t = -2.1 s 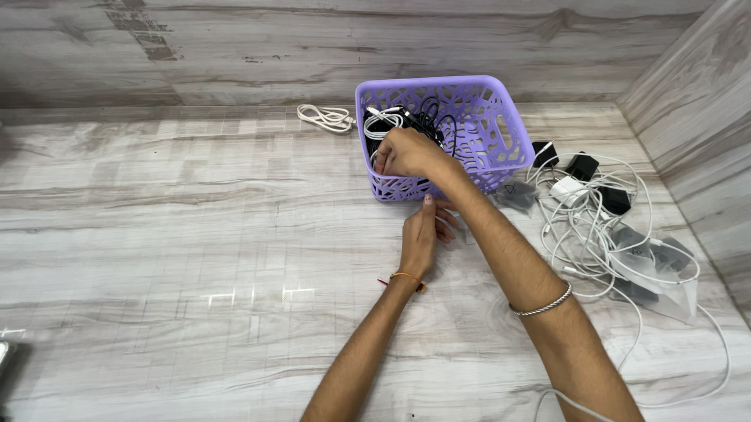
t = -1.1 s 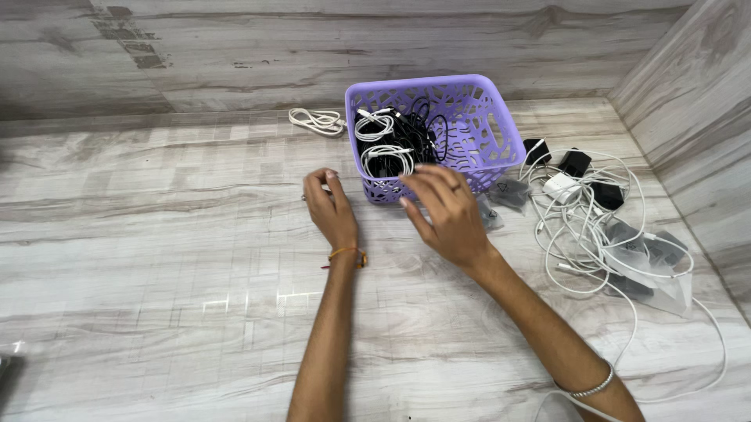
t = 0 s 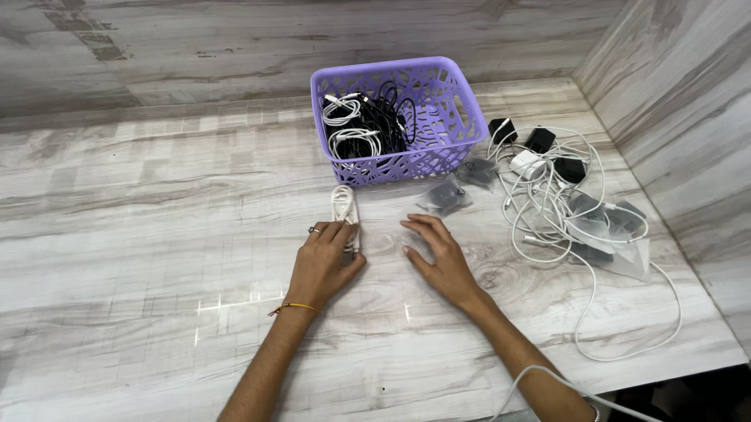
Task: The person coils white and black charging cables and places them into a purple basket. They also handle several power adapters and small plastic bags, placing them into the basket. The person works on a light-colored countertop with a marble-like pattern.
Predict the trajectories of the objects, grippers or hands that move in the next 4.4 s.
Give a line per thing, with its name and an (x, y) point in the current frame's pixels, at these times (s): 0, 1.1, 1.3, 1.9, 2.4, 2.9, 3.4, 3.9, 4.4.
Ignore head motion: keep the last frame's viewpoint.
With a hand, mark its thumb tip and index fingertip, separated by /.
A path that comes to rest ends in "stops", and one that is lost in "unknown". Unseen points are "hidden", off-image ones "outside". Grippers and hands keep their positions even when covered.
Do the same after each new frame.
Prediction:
off-white oblong cable bundle: (345, 215) (405, 242) (407, 240) (413, 244) (415, 246) (411, 244) (418, 239) (418, 239) (411, 241)
left hand: (359, 253)/(354, 225) (388, 258)/(374, 217) (384, 253)/(375, 223) (393, 260)/(380, 210) (387, 260)/(387, 236) (377, 246)/(382, 214) (408, 279)/(422, 262) (415, 268)/(417, 240) (401, 256)/(392, 217)
right hand: (403, 251)/(401, 225) (413, 258)/(422, 226) (417, 261)/(421, 229) (411, 268)/(414, 220) (420, 259)/(419, 235) (411, 267)/(414, 233) (379, 328)/(383, 271) (392, 318)/(439, 244) (417, 257)/(423, 229)

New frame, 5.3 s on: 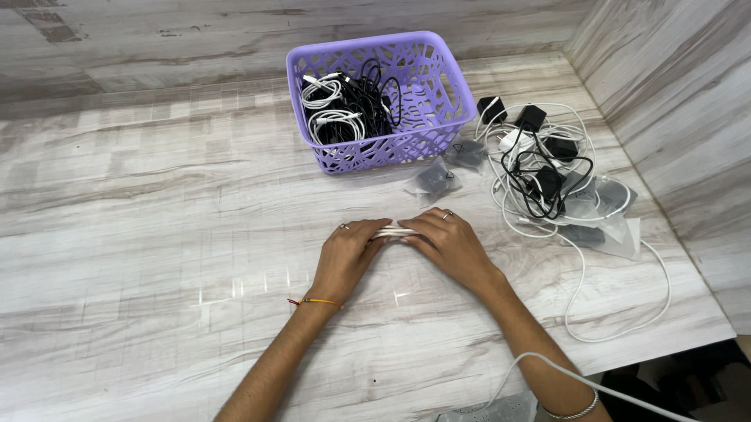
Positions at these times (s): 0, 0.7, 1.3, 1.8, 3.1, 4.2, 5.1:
off-white oblong cable bundle: (395, 232) (457, 92) (401, 100) (392, 103) (399, 103) stops
dark adapter in small plastic bag: (433, 179) (433, 179) (433, 179) (433, 179) (433, 179) (423, 192) (400, 198)
left hand: (388, 242)/(387, 219) (342, 202)/(358, 197) (334, 199)/(356, 201) (331, 196)/(355, 201) (556, 354)/(580, 336) (398, 203)/(382, 176) (418, 223)/(395, 169)
right hand: (406, 241)/(404, 223) (469, 99)/(469, 84) (412, 98)/(407, 77) (401, 106)/(400, 105) (360, 242)/(354, 231) (413, 209)/(428, 172) (413, 218)/(404, 178)

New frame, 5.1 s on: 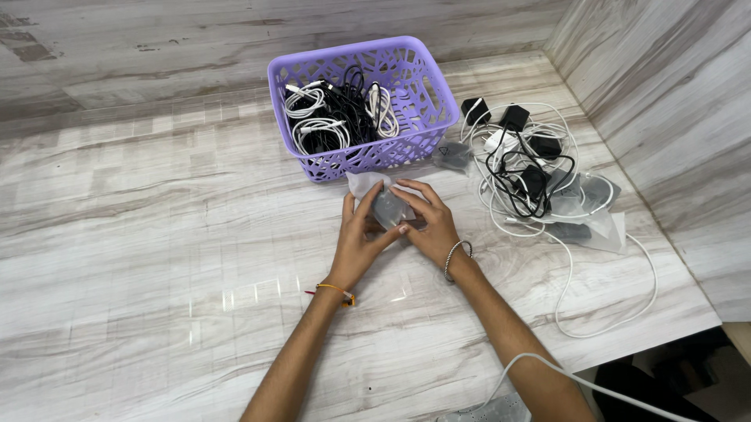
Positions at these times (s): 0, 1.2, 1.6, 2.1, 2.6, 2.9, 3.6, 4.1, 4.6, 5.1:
dark adapter in small plastic bag: (388, 205) (406, 209) (408, 219) (397, 232) (396, 214) (402, 211) (392, 218) (392, 209) (371, 201) (395, 205)
left hand: (406, 231)/(380, 178) (405, 230)/(396, 237) (414, 238)/(396, 200) (395, 222)/(388, 231) (391, 216)/(381, 191) (396, 219)/(393, 209) (375, 215)/(383, 203) (380, 212)/(379, 187) (368, 201)/(360, 183) (393, 221)/(365, 179)
right hand: (401, 225)/(390, 186) (424, 193)/(418, 187) (430, 195)/(427, 187) (414, 207)/(406, 187) (401, 215)/(397, 212) (410, 206)/(405, 207) (399, 237)/(396, 220) (393, 225)/(399, 200) (391, 226)/(410, 171) (395, 227)/(398, 185)

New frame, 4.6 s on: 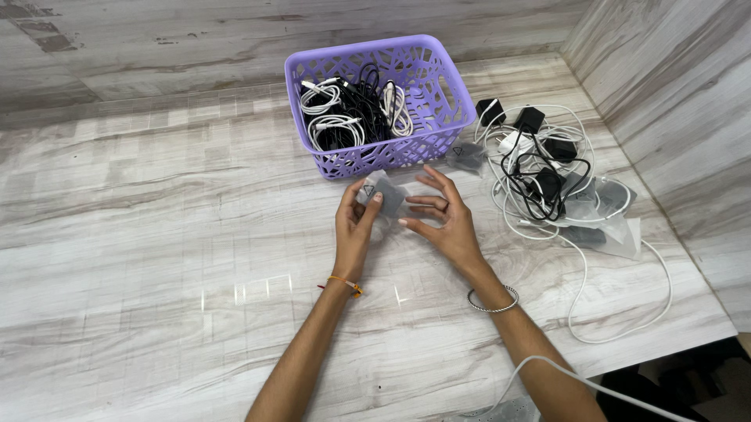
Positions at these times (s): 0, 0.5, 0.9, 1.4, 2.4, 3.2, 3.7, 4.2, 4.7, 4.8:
dark adapter in small plastic bag: (385, 197) (409, 202) (413, 205) (452, 165) (405, 92) stops
black power adapter: (490, 111) (490, 111) (490, 111) (490, 111) (490, 111) (490, 111) (490, 111) (483, 109) (505, 45) (501, 38)
left hand: (382, 197)/(374, 179) (407, 218)/(379, 175) (414, 222)/(402, 201) (365, 187)/(377, 178) (351, 181)/(374, 179) (351, 181)/(375, 182) (340, 184)/(371, 183) stops
right hand: (404, 223)/(426, 168) (409, 224)/(413, 181) (409, 227)/(407, 184) (434, 180)/(456, 138) (421, 92)/(402, 83) (416, 96)/(395, 76) (454, 49)/(452, 35) (472, 114)/(493, 102) (505, 34)/(513, 37) (513, 15)/(504, 34)

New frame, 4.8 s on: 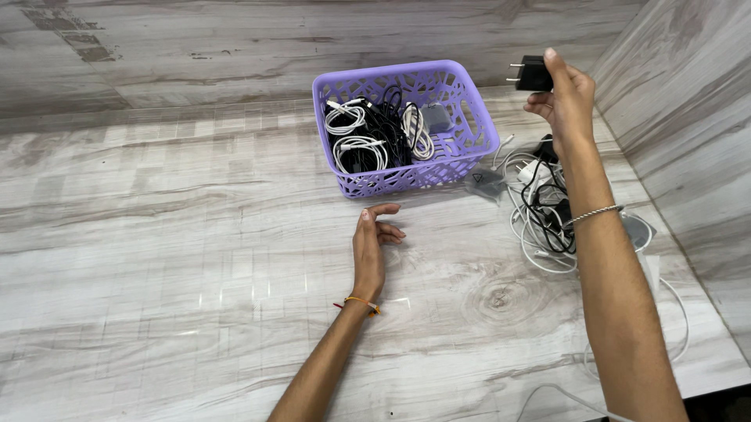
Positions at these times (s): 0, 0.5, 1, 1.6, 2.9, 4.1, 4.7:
black power adapter: (534, 73) (462, 103) (446, 134) (439, 142) (446, 146) stops
black power adapter: (547, 149) (547, 149) (547, 149) (547, 149) (547, 149) (528, 87) (461, 82)
right hand: (548, 53)/(536, 69) (473, 92)/(468, 77) (442, 142)/(451, 132) (454, 136)/(445, 129) (540, 111)/(543, 99) (553, 70)/(532, 74) (460, 97)/(466, 75)

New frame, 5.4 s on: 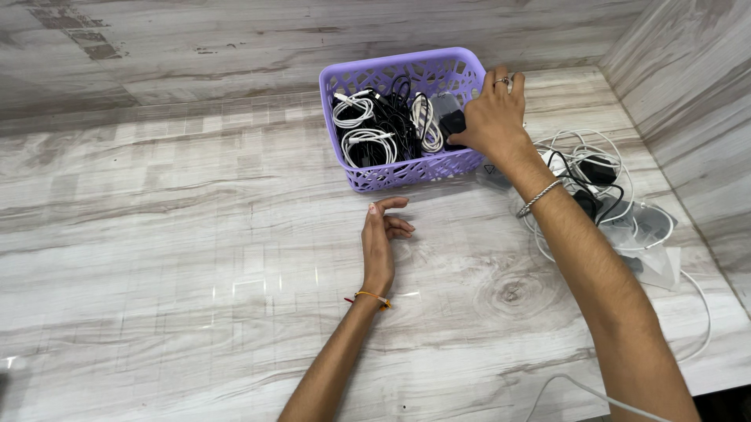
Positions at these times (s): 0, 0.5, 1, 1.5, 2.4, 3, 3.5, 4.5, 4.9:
black power adapter: (453, 123) (450, 126) (452, 121) (444, 98) (452, 99) stops
white power adapter: (552, 163) (552, 163) (552, 163) (552, 163) (552, 163) (551, 163) (557, 108) (461, 124) (461, 123)
right hand: (453, 147)/(479, 120) (462, 139)/(445, 114) (467, 135)/(451, 108) (456, 107)/(442, 85) (602, 158)/(601, 149) (544, 178)/(565, 160) (567, 103)/(553, 105) (471, 133)/(472, 114) (470, 122)/(468, 108)

